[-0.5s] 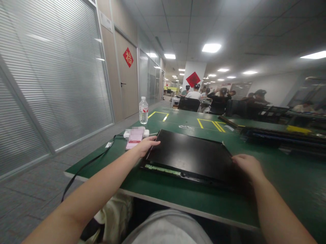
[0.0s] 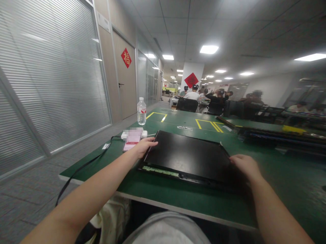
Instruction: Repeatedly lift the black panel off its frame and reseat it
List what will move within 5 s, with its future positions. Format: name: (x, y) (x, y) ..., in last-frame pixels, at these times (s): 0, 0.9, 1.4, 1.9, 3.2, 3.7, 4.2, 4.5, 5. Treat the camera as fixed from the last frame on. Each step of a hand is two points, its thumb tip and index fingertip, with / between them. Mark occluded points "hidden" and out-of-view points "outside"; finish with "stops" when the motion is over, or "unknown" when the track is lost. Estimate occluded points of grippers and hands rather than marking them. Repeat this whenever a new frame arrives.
black flat panel: (189, 156) (187, 149) (187, 148) (189, 145) hidden hidden (236, 147) (235, 148) (233, 148)
left hand: (159, 144)/(160, 140) (156, 135)/(159, 130) (156, 141)/(161, 128) (155, 142)/(161, 125) (161, 145)/(160, 137) (162, 156)/(165, 148) (160, 154)/(162, 149) stops

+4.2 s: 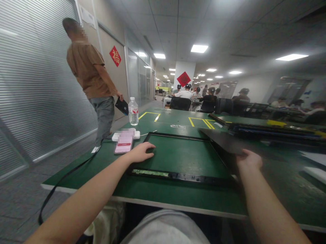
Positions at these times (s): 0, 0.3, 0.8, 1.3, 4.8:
black flat panel: (226, 142) (225, 143) (223, 143) (223, 143) (186, 143)
left hand: (154, 154)/(156, 149) (154, 155)/(156, 150) (154, 155)/(157, 151) (154, 156)/(157, 151) (148, 137)/(149, 136)
right hand: (241, 151)/(247, 149) (237, 152)/(243, 150) (232, 152)/(236, 149) (232, 152)/(237, 148) (226, 147)/(226, 145)

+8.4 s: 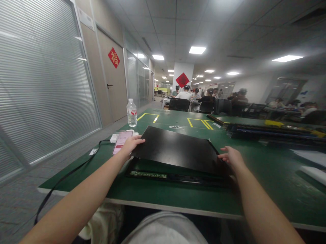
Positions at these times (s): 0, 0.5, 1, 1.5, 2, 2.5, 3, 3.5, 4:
left hand: (147, 141)/(147, 138) (149, 144)/(149, 141) (150, 146)/(148, 144) stops
right hand: (224, 147)/(220, 149) (222, 150)/(220, 151) stops

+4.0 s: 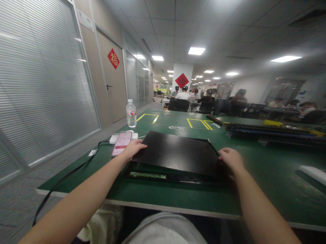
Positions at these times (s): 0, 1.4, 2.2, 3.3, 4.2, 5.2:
left hand: (149, 147)/(148, 145) (150, 147)/(148, 145) (150, 147)/(148, 145) (147, 142)/(148, 138) (148, 149)/(148, 148) (148, 153)/(146, 150)

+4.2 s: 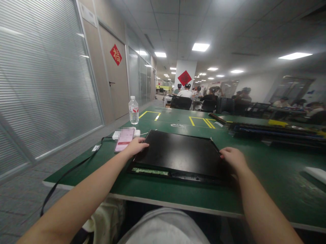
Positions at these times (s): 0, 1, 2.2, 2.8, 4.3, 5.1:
left hand: (150, 145)/(150, 145) (150, 149)/(148, 147) (148, 168)/(157, 150) (143, 168)/(156, 149) (147, 149)/(148, 147) (142, 148)/(149, 147)

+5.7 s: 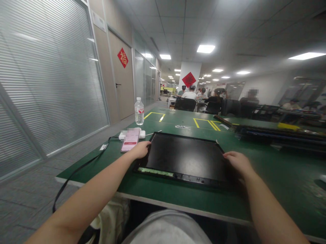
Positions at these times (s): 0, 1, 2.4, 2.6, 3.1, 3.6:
black flat panel: (185, 156) (186, 153) (181, 153) (181, 153) (181, 150) (183, 143)
left hand: (148, 148)/(154, 145) (154, 142)/(153, 137) (155, 147)/(153, 141) (156, 146)/(153, 141) (156, 141)/(155, 135) (155, 137)/(155, 128)

